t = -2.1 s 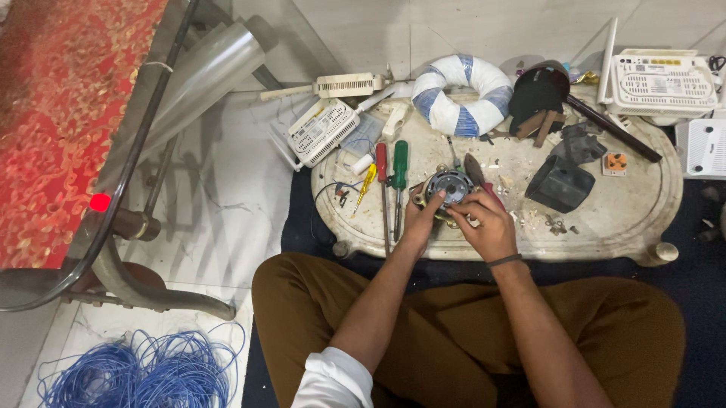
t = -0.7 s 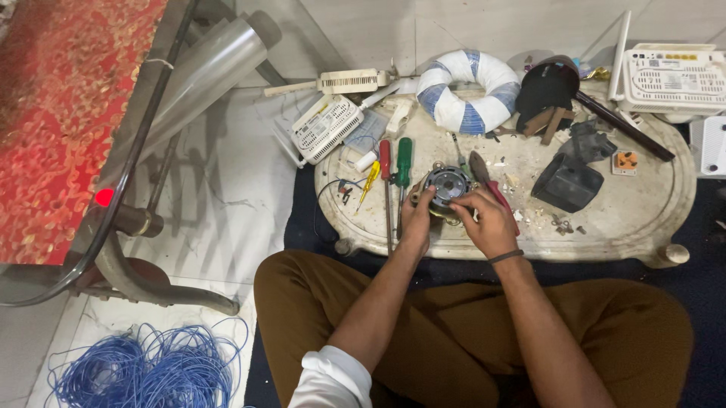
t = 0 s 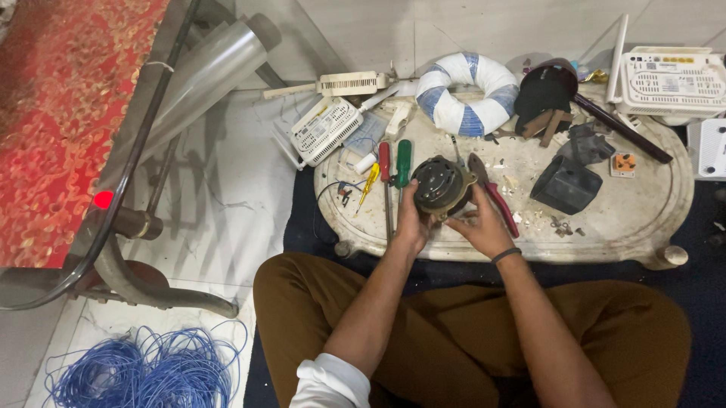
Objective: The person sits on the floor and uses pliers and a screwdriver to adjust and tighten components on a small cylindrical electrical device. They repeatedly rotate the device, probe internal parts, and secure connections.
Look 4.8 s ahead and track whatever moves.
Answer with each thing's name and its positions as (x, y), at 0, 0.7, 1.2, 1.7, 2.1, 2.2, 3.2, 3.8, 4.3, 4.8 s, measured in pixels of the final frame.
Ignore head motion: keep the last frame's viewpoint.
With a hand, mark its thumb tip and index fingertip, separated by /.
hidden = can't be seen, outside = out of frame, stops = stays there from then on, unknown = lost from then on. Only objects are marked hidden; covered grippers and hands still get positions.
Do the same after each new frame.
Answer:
small black cylindrical motor: (441, 186) (451, 187) (454, 185) (455, 187) (458, 182) (459, 184) (442, 193) (448, 192) stops
left hand: (414, 180)/(433, 178) (438, 191)/(436, 181) (441, 191)/(435, 179) (439, 189)/(435, 174) (435, 182)/(430, 174) (434, 180)/(418, 176) (405, 186)/(439, 181) (412, 186)/(443, 182) (413, 178)/(445, 176) (413, 175)/(431, 164)
right hand: (449, 222)/(471, 178) (448, 220)/(470, 180) (448, 221)/(469, 177) (445, 218)/(473, 176) (456, 218)/(471, 175) (457, 215)/(471, 174) (437, 228)/(464, 168) (443, 218)/(472, 167) stops

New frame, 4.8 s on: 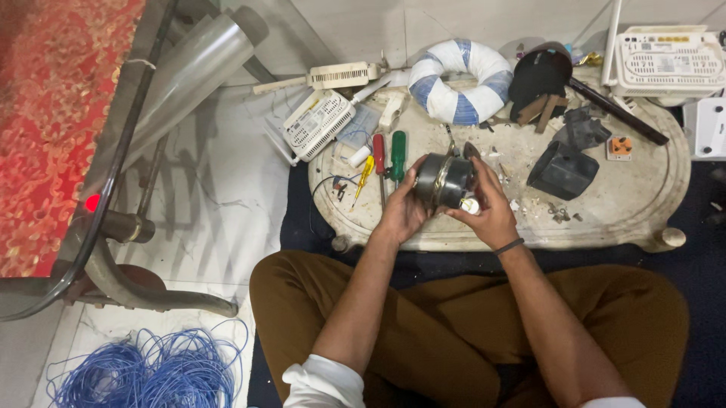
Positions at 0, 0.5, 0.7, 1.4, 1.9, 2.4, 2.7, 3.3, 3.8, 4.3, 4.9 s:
small black cylindrical motor: (445, 181) (450, 182) (446, 180) (443, 181) (451, 175) (446, 174) (439, 171) (421, 167) (404, 160) stops
red-handled pliers: (472, 153) (472, 153) (472, 153) (472, 153) (472, 153) (472, 153) (472, 153) (485, 177) (474, 164) (463, 167) (451, 172)
left hand: (410, 168)/(428, 156) (425, 172)/(435, 163) (414, 170)/(429, 162) (419, 168)/(425, 160) (462, 208)/(425, 154) (461, 201)/(419, 152) (458, 197)/(415, 150) (443, 188)/(395, 152) (426, 173)/(378, 146) (432, 177)/(382, 146) (424, 179)/(368, 151)
right hand: (446, 215)/(474, 156) (444, 217)/(473, 161) (443, 214)/(471, 160) (444, 216)/(469, 162) (457, 200)/(469, 165) (459, 202)/(458, 175) (470, 194)/(479, 161) (472, 210)/(499, 183) (470, 204)/(492, 156) (461, 213)/(478, 165) (461, 216)/(467, 170)

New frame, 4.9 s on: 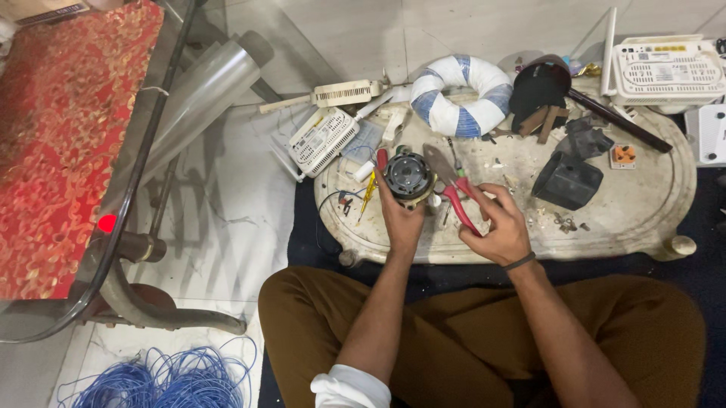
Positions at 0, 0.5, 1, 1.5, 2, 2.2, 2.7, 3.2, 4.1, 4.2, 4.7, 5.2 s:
small black cylindrical motor: (410, 178) (427, 178) (423, 179) (419, 182) (410, 180) (410, 181) (421, 185) (466, 206) (460, 209) (463, 209) (469, 212) (467, 221)
red-handled pliers: (454, 186) (427, 205) (437, 201) (470, 180) (462, 186) (453, 192) (510, 182) (502, 179) stops
left hand: (428, 194)/(373, 167) (438, 193)/(394, 165) (432, 208)/(381, 166) (438, 199)/(373, 173) (429, 193)/(368, 174) (432, 194)/(369, 175) (439, 206)/(382, 174) (469, 233)/(447, 184) (467, 226)/(443, 185) (468, 227)/(447, 186) (468, 228)/(450, 191) (459, 236)/(456, 200)
right hand: (465, 228)/(469, 184) (446, 243)/(442, 203) (447, 240)/(453, 199) (467, 221)/(484, 184) (463, 226)/(473, 186) (459, 228)/(465, 190) (490, 207)/(517, 181) (487, 229)/(495, 191) (462, 238)/(479, 188) (463, 242)/(481, 190) (464, 238)/(487, 194) (463, 245)/(484, 204)

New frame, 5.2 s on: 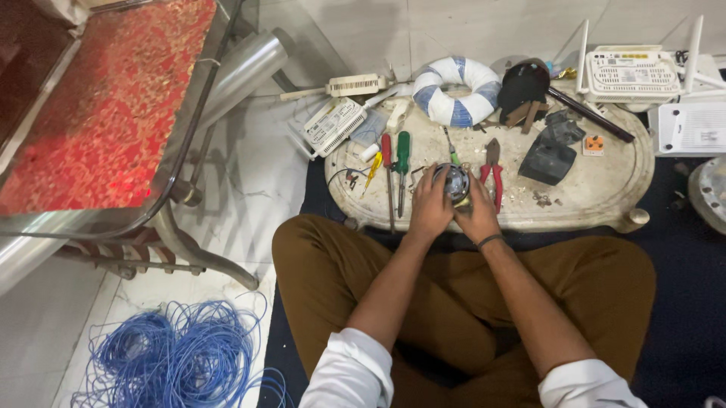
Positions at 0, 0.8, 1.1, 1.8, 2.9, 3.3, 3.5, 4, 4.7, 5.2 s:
small black cylindrical motor: (455, 185) (452, 184) (453, 180) (456, 188) (447, 166) (445, 163) (445, 163) (443, 166) (454, 164) (453, 169)
left hand: (447, 196)/(445, 165) (455, 194)/(451, 175) (454, 191)/(451, 172) (463, 200)/(451, 173) (444, 166)/(436, 158) (440, 158)/(432, 152) (440, 158)/(432, 151) (437, 150)/(434, 155) (420, 183)/(425, 164) (418, 187)/(418, 177)
right hand: (452, 207)/(470, 171) (452, 205)/(469, 175) (456, 195)/(471, 173) (457, 204)/(472, 177) (443, 189)/(460, 152) (438, 187)/(457, 151) (438, 187)/(457, 152) (431, 183)/(455, 151) (441, 174)/(472, 159) (439, 181)/(471, 163)

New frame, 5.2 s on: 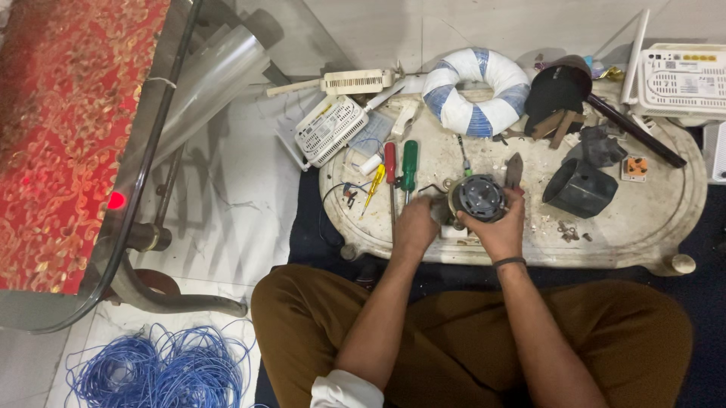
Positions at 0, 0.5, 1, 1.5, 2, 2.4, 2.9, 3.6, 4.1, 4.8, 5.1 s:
small black cylindrical motor: (478, 199) (465, 205) (464, 207) (463, 210) (464, 211) (464, 214) (461, 215) (460, 215) stops
thin metal pin: (430, 188) (427, 190) (443, 171) (455, 180) (463, 187) hidden hidden hidden hidden hidden hidden
left hand: (431, 218)/(432, 203) (423, 210)/(424, 201) (430, 177)/(429, 171) (447, 181)/(451, 169) (456, 191)/(464, 176) (468, 195)/(470, 178) (457, 187)/(461, 185) (457, 190)/(460, 182) (456, 199)/(441, 190) (458, 203)/(438, 191) (453, 211)/(437, 191)
right hand: (459, 215)/(502, 192) (451, 224)/(490, 190) (450, 228)/(487, 191) (447, 232)/(479, 191) (448, 235)/(479, 192) (449, 236)/(477, 193) (446, 235)/(472, 194) (447, 237)/(474, 196) (449, 243)/(469, 196) (451, 227)/(464, 189) (458, 216)/(458, 200)

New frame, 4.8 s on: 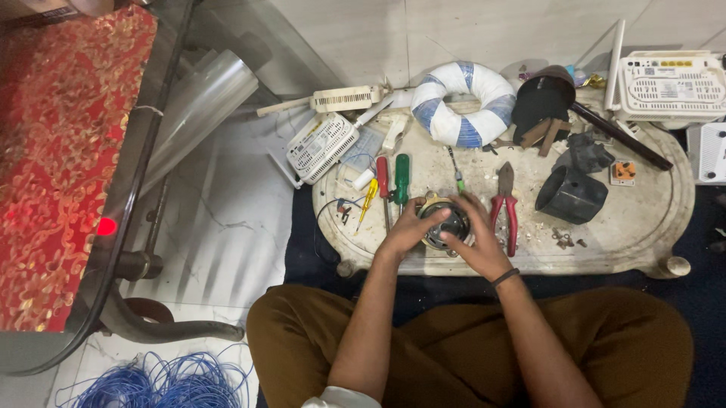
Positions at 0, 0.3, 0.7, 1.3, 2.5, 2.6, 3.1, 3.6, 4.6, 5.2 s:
left hand: (446, 213)/(427, 201) (443, 221)/(426, 201) (441, 239)/(434, 201) (441, 228)/(432, 199) (443, 227)/(435, 199) (442, 227)/(436, 199) (444, 225)/(436, 198) (440, 218)/(433, 196) (440, 217)/(433, 196) (442, 223)/(435, 199)
right hand: (441, 237)/(451, 198) (447, 226)/(446, 210) (451, 224)/(453, 213) (452, 223)/(457, 219) (460, 214)/(457, 205) (456, 215)/(454, 207) (455, 219)/(453, 209) (467, 211)/(469, 202) (458, 214)/(461, 204) (449, 219)/(448, 208)

